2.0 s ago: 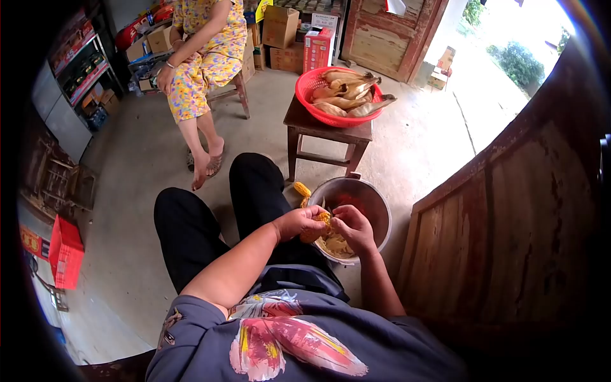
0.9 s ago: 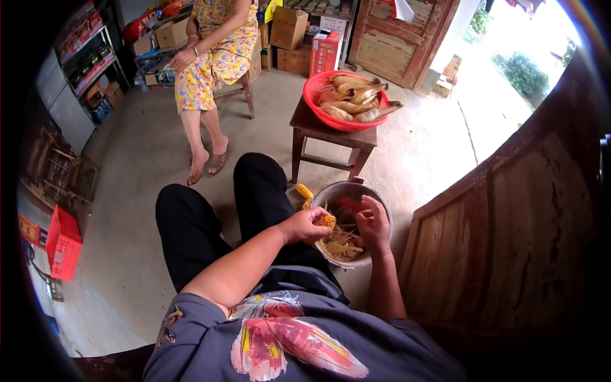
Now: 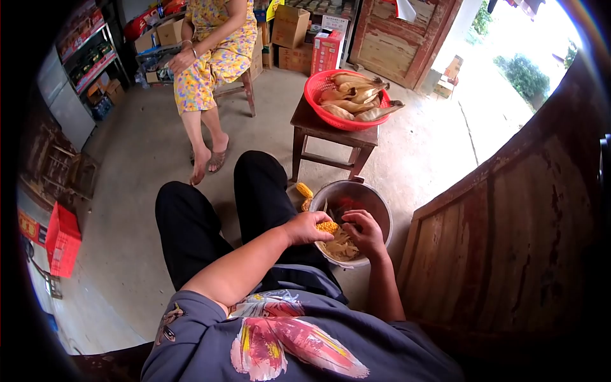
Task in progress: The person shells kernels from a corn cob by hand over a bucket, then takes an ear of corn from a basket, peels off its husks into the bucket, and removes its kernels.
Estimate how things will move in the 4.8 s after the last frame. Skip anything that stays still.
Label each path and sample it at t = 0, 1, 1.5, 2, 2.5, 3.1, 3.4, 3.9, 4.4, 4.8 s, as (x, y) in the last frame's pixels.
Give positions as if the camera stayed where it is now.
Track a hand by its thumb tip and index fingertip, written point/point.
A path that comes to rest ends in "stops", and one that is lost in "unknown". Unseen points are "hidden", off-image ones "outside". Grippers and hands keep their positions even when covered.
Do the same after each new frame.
left hand: (332, 238)/(330, 226) (332, 235)/(336, 224) (330, 238)/(336, 226) (329, 241)/(335, 230) (326, 242)/(335, 229) (326, 245)/(332, 234) (326, 245)/(334, 226) (324, 245)/(333, 220) (324, 247)/(335, 215) (328, 239)/(332, 215)

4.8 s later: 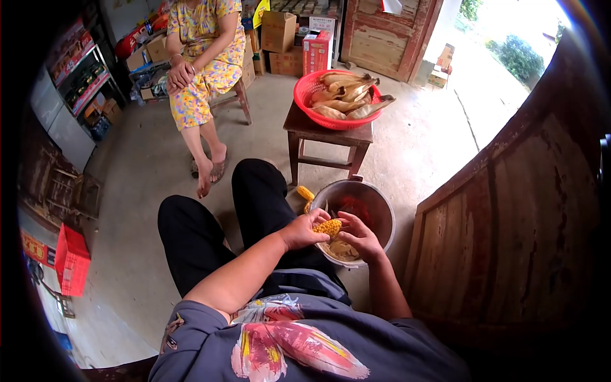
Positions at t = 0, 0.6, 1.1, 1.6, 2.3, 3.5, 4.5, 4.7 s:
husked yellow corn cob: (327, 227) (331, 220) (331, 224) (333, 221) (327, 221) (322, 212) stops
left hand: (328, 239)/(331, 216) (321, 220)/(320, 218) (318, 213)/(315, 216) (328, 229)/(331, 213) (320, 219)/(332, 212) (321, 217)/(324, 203) stops
right hand: (341, 234)/(339, 213) (331, 225)/(329, 216) (341, 225)/(336, 216) (336, 221)/(335, 219) (346, 207)/(341, 216) (328, 222)/(332, 222) (332, 224)/(334, 223) (338, 222)/(340, 221)

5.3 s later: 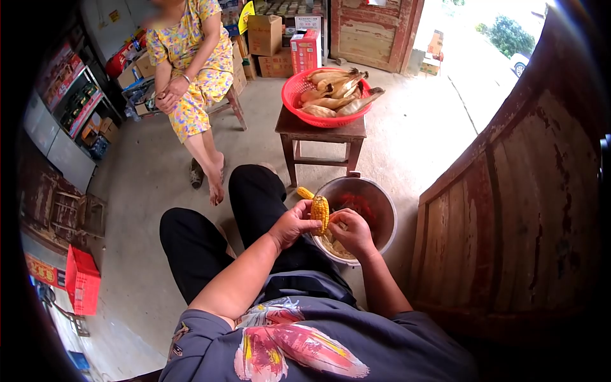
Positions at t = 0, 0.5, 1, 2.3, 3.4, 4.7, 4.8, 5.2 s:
left hand: (320, 222)/(320, 204) (321, 224)/(322, 206) (321, 222)/(321, 206) (325, 231)/(325, 211) (313, 210)/(325, 206) (322, 223)/(320, 207) (324, 225)/(323, 208) (327, 232)/(327, 214)
right hand: (331, 225)/(333, 223) (343, 220)/(344, 218) (350, 222)/(349, 216) (339, 224)/(341, 224) (332, 228)/(319, 219) (334, 213)/(334, 211) (333, 214)/(335, 211) (339, 220)/(340, 218)

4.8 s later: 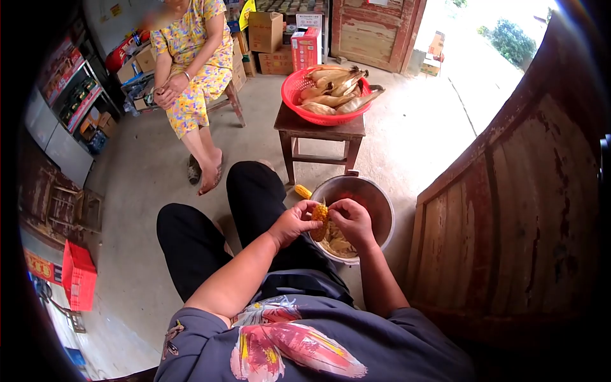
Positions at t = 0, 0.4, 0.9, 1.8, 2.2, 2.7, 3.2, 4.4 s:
right hand: (331, 212)/(333, 209) (337, 218)/(338, 216) (339, 228)/(342, 227) (336, 218)/(334, 217) (333, 217)/(333, 215) (334, 221)/(333, 219) (327, 217)/(328, 217) (343, 227)/(345, 226)

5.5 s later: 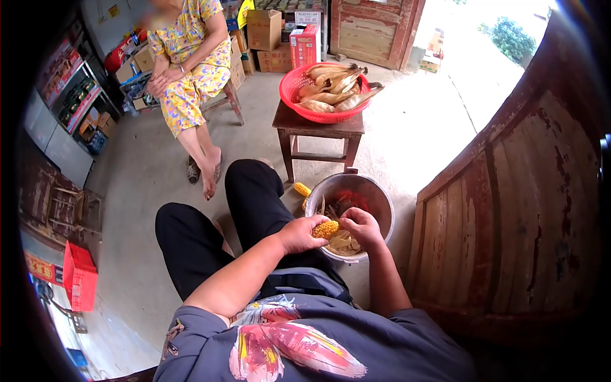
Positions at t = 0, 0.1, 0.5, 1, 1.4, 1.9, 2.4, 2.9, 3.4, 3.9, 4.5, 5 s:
right hand: (341, 221)/(342, 221) (344, 221)/(344, 220) (343, 228)/(343, 225) (338, 239)/(340, 238) (350, 231)/(352, 231) (339, 240)/(339, 237) (348, 232)/(349, 231) (344, 234)/(342, 229) (352, 229)/(355, 230) (344, 233)/(343, 231) (340, 233)/(342, 231) (351, 234)/(353, 233)

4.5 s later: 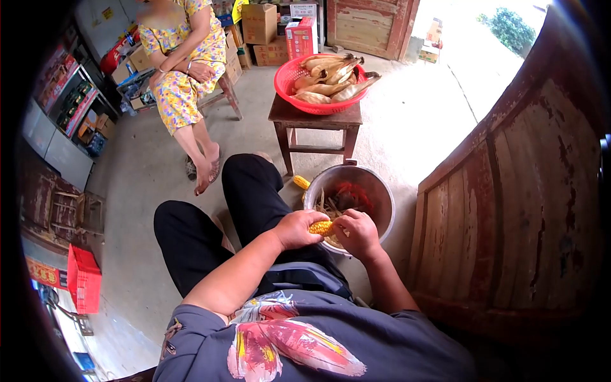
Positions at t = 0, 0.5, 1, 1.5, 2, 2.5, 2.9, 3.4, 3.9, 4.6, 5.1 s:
left hand: (321, 238)/(327, 219) (323, 237)/(327, 217) (319, 231)/(325, 209) (324, 231)/(326, 213) (322, 235)/(325, 217) (323, 233)/(327, 212) (320, 234)/(327, 214) (317, 235)/(326, 217) (319, 235)/(326, 215) (318, 234)/(324, 213) (321, 228)/(323, 206)
right hand: (338, 227)/(339, 225) (350, 227)/(351, 226) (332, 224)/(330, 213) (342, 220)/(343, 215) (340, 223)/(343, 223) (350, 222)/(352, 219) (339, 221)/(339, 218) (335, 224)/(338, 224) (341, 227)/(342, 220) (341, 225)/(344, 223) (329, 221)/(329, 206)

